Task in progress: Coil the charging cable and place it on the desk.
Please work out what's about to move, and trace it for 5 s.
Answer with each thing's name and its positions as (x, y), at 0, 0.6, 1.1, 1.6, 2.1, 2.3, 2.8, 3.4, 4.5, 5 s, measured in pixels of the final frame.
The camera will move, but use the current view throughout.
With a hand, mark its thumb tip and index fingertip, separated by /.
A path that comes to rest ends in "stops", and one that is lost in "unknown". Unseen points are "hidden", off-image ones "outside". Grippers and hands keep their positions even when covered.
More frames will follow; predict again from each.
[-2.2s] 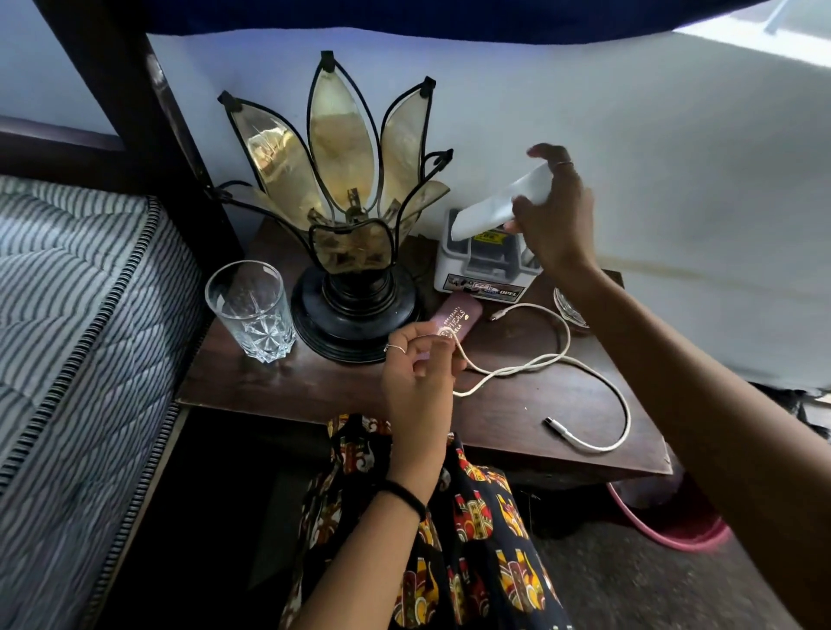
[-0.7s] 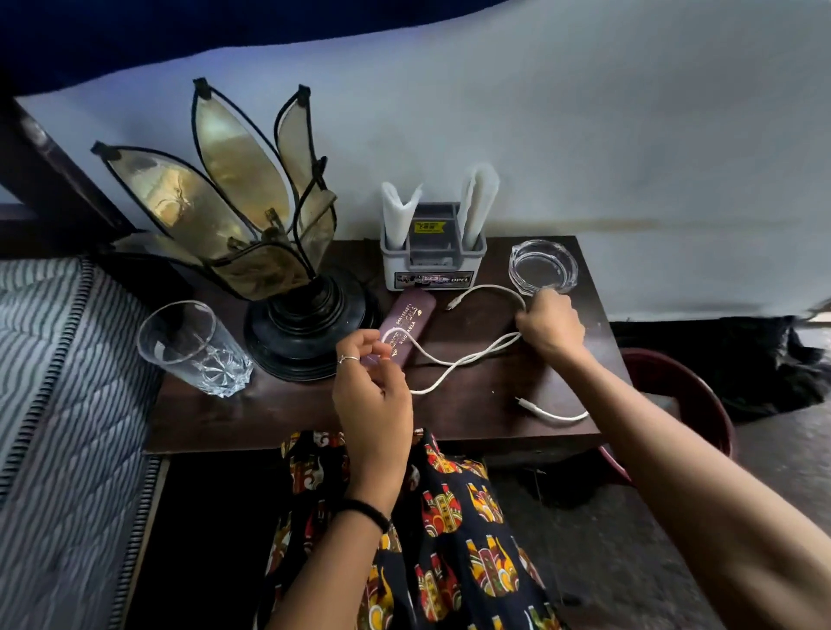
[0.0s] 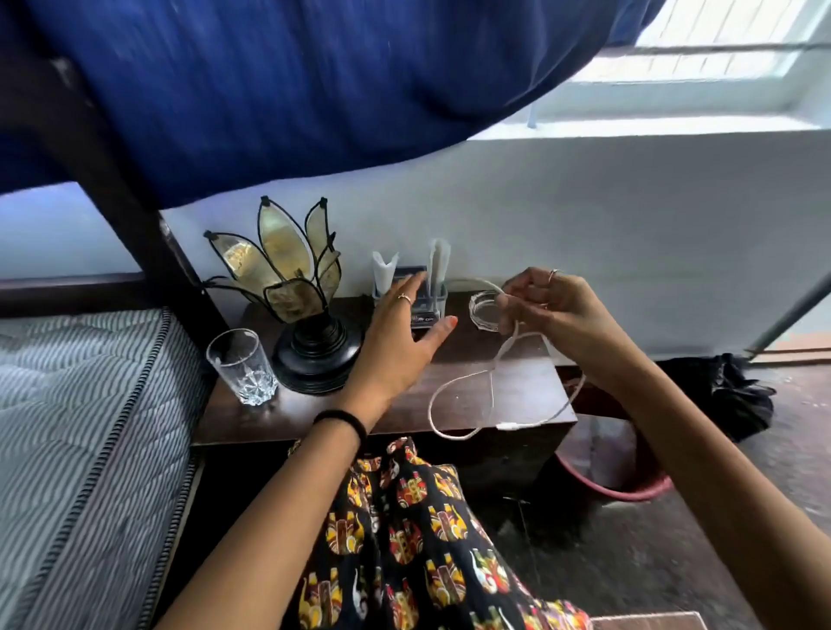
white charging cable: (493, 365) (509, 470) (507, 428) (504, 412) (560, 558) outside (572, 539) (500, 381) (635, 230) (537, 229)
left hand: (452, 318)/(424, 272) (417, 289)/(435, 298) (287, 244)/(306, 248) (198, 209)/(211, 212) (466, 254)/(499, 274) (533, 266)/(563, 292) (542, 252)/(589, 259) (472, 197)/(491, 167) (555, 192)/(600, 213) (529, 178)/(548, 147)
right hand: (496, 302)/(500, 305) (508, 380)/(513, 408) (585, 423)/(589, 459) (629, 477)/(631, 486) (562, 476)/(571, 485) (539, 382)/(501, 411) (516, 322)/(500, 365) (529, 449)/(471, 391) (592, 227)/(569, 216) (531, 353)/(507, 307)

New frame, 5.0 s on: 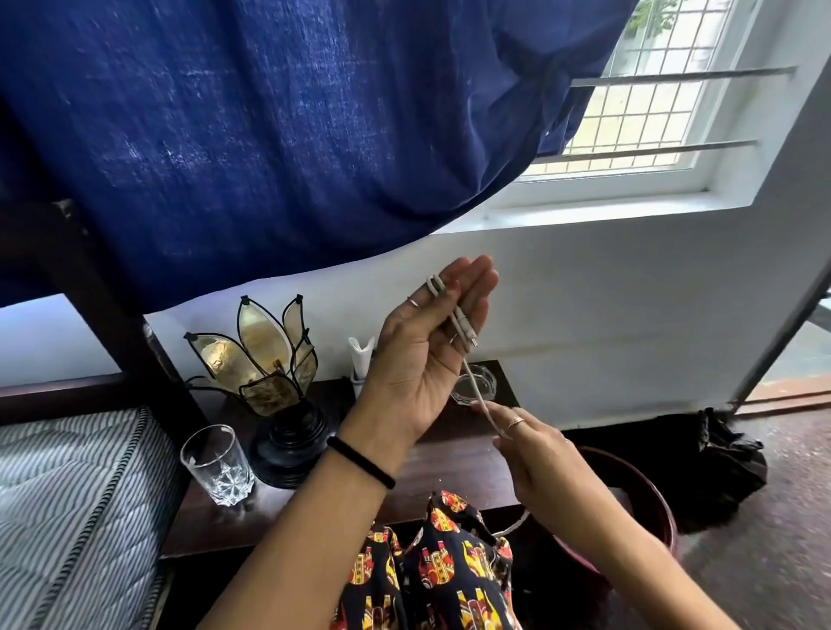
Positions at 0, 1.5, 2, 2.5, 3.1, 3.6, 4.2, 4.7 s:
white charging cable: (465, 344) (548, 376) (487, 350) (461, 322) (485, 304) (441, 288) (428, 314) (456, 315)
left hand: (464, 290)/(479, 262) (530, 305)/(553, 372) (457, 238)/(501, 237) (484, 305)/(503, 306) (471, 248)/(509, 330) (402, 230)/(453, 237) (460, 296)/(470, 303) (449, 265)/(496, 325)
right hand: (495, 438)/(468, 394) (566, 319)/(556, 383) (471, 462)/(456, 461) (517, 395)/(511, 388) (484, 247)/(490, 246) (476, 361)/(453, 341) (471, 433)/(473, 442) (477, 265)/(450, 269)

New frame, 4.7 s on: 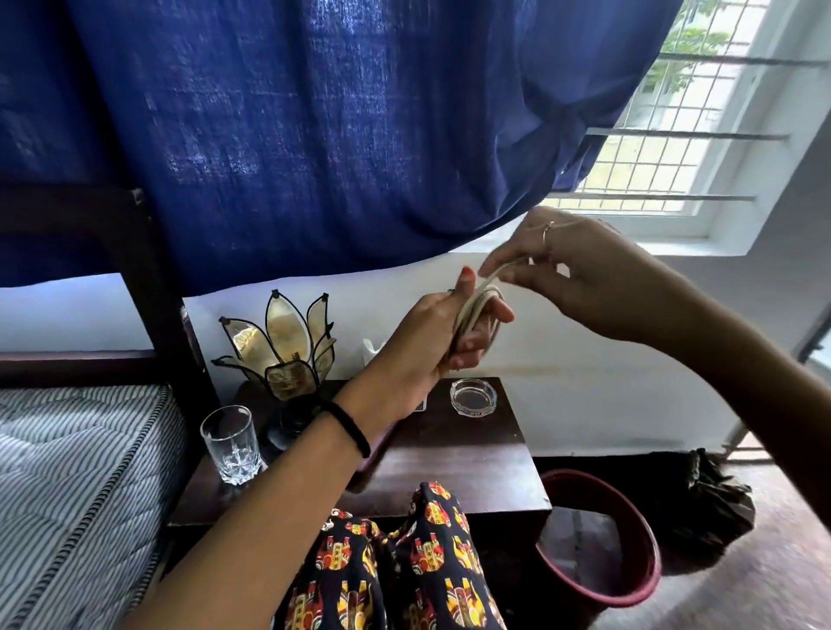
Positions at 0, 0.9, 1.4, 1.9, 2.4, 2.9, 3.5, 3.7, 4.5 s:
white charging cable: (476, 309) (502, 329) (494, 358) (464, 372) (449, 401) (445, 448) (460, 448) (465, 453) (487, 454)
left hand: (474, 268)/(509, 321) (479, 275)/(499, 308) (476, 310)/(489, 340) (448, 329)/(460, 356) (435, 369)/(438, 395) (441, 432)/(447, 438) (455, 452)/(450, 435) (461, 456)/(453, 438) (484, 464)/(473, 444)
right hand: (498, 269)/(475, 271) (511, 316)/(491, 314) (493, 360)/(494, 351) (471, 379)/(478, 338) (453, 412)/(444, 405) (470, 443)/(462, 438) (488, 441)/(483, 437) (487, 439)/(489, 433) (505, 449)/(504, 442)

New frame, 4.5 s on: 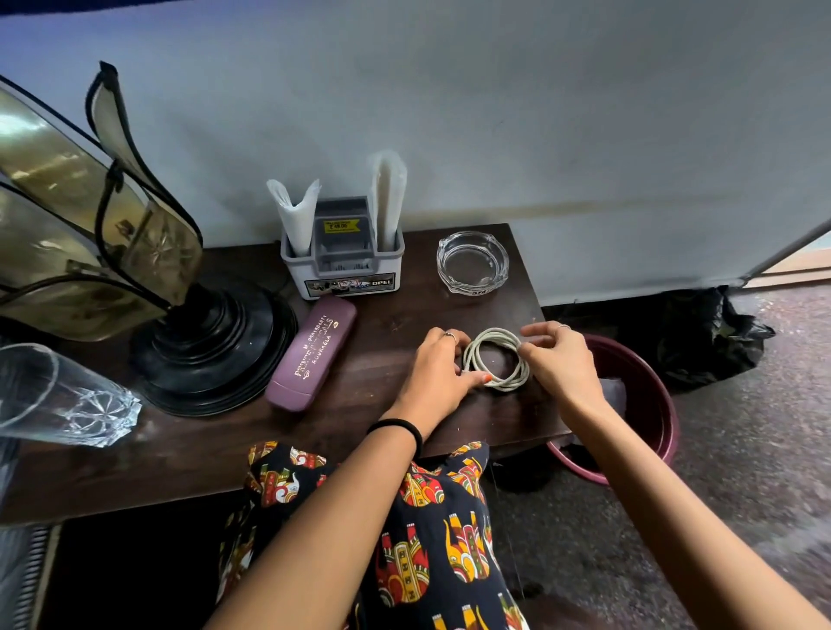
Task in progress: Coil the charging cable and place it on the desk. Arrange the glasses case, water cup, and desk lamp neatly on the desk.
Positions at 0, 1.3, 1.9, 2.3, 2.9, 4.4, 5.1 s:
purple glasses case: (312, 353) (316, 347) (376, 343) (395, 332) (371, 335) (390, 334) (390, 334)
clear drinking glass: (62, 400) (62, 400) (62, 400) (62, 400) (62, 400) (192, 468) (497, 221)
left hand: (491, 374)/(474, 341) (316, 382)/(292, 395) (340, 358)/(326, 351) (374, 346)/(326, 324) (311, 381)/(297, 364) (138, 513)/(103, 464) (283, 430)/(241, 415)
right hand: (523, 350)/(519, 336) (344, 312)/(358, 295) (414, 334)/(426, 323) (432, 335)/(447, 328) (364, 349)/(371, 327) (162, 526)/(136, 411) (473, 236)/(505, 150)

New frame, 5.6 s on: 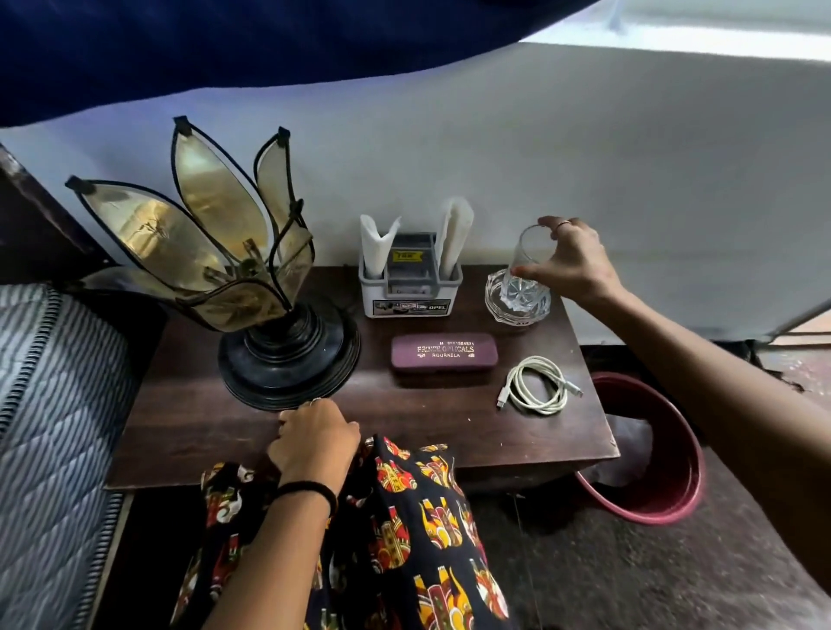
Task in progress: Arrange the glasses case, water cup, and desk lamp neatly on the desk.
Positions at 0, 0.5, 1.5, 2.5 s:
lotus-shaped desk lamp: (238, 288) (238, 288) (248, 291) (193, 258)
left hand: (350, 419)/(323, 419) (349, 416)/(324, 416) (302, 346)/(249, 321) (253, 343)/(208, 281)
right hand: (512, 271)/(541, 222) (502, 273)/(534, 227) (325, 393)/(321, 339) (276, 372)/(278, 322)

